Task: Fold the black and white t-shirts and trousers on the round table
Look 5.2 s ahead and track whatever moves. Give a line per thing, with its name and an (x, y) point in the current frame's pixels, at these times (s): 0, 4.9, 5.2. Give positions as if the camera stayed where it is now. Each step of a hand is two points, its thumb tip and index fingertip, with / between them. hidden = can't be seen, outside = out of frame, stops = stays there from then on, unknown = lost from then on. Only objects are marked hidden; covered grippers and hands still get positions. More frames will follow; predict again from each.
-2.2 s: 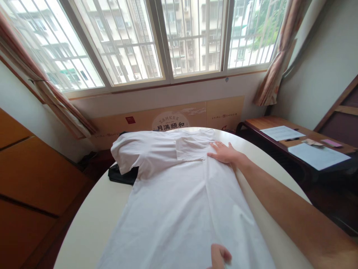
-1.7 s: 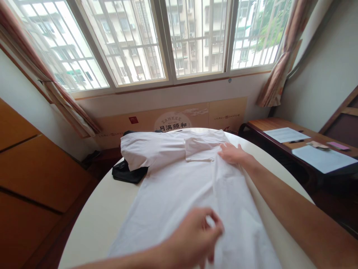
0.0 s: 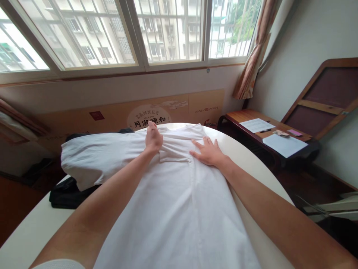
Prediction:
white t-shirt: (171, 194) (178, 197) (177, 194)
right hand: (189, 151)/(193, 140) (170, 144)/(176, 135) (171, 142)/(176, 134)

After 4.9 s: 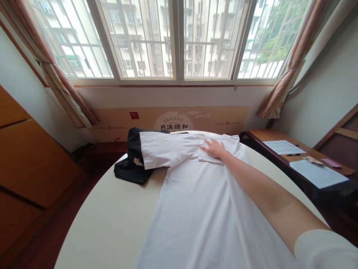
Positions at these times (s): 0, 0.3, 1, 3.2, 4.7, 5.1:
white t-shirt: (201, 194) (201, 191) (214, 193) (205, 189) (209, 193) (212, 196)
right hand: (201, 146)/(205, 140) (202, 145)/(205, 139) (221, 141)/(223, 137) (226, 142)/(231, 139) (206, 158)/(207, 147) (210, 163)/(210, 153)

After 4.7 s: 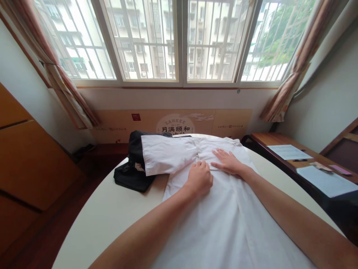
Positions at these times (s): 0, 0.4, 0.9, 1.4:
white t-shirt: (215, 202) (218, 206) (211, 209) (220, 211)
left hand: (210, 174)/(208, 167) (211, 174)/(207, 166) (153, 150)/(139, 148) (204, 121)/(201, 123)
right hand: (211, 163)/(212, 152) (216, 170)/(216, 158) (218, 173)/(217, 162) (233, 156)/(225, 156)

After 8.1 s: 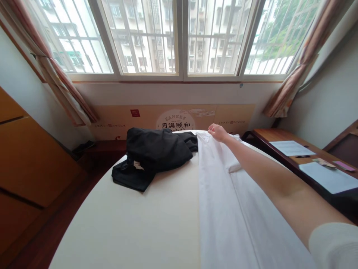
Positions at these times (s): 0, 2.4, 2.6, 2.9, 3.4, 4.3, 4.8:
white t-shirt: (235, 202) hidden (242, 187) (239, 192) (245, 197) (247, 204) (241, 198)

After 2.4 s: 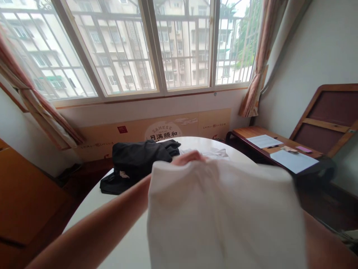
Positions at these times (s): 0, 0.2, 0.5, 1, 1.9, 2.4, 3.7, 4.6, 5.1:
white t-shirt: hidden (207, 178) (208, 183) (212, 185) (214, 191) (212, 188) (216, 188) (211, 189) (217, 188)

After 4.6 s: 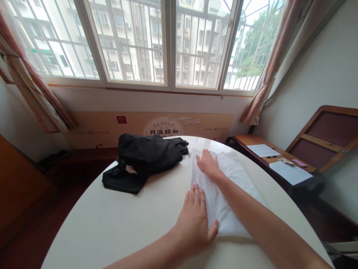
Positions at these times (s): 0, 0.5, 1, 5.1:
white t-shirt: (227, 194) (232, 194) (232, 184) (227, 153)
black t-shirt: (151, 152) (151, 152) (151, 152) (186, 187)
left hand: (219, 222)/(204, 192) (219, 222)/(203, 191) (215, 210)/(202, 186) (143, 151)/(143, 148)
right hand: (197, 155)/(202, 150) (229, 156)/(232, 151) (213, 177)/(215, 165) (245, 158)/(243, 157)

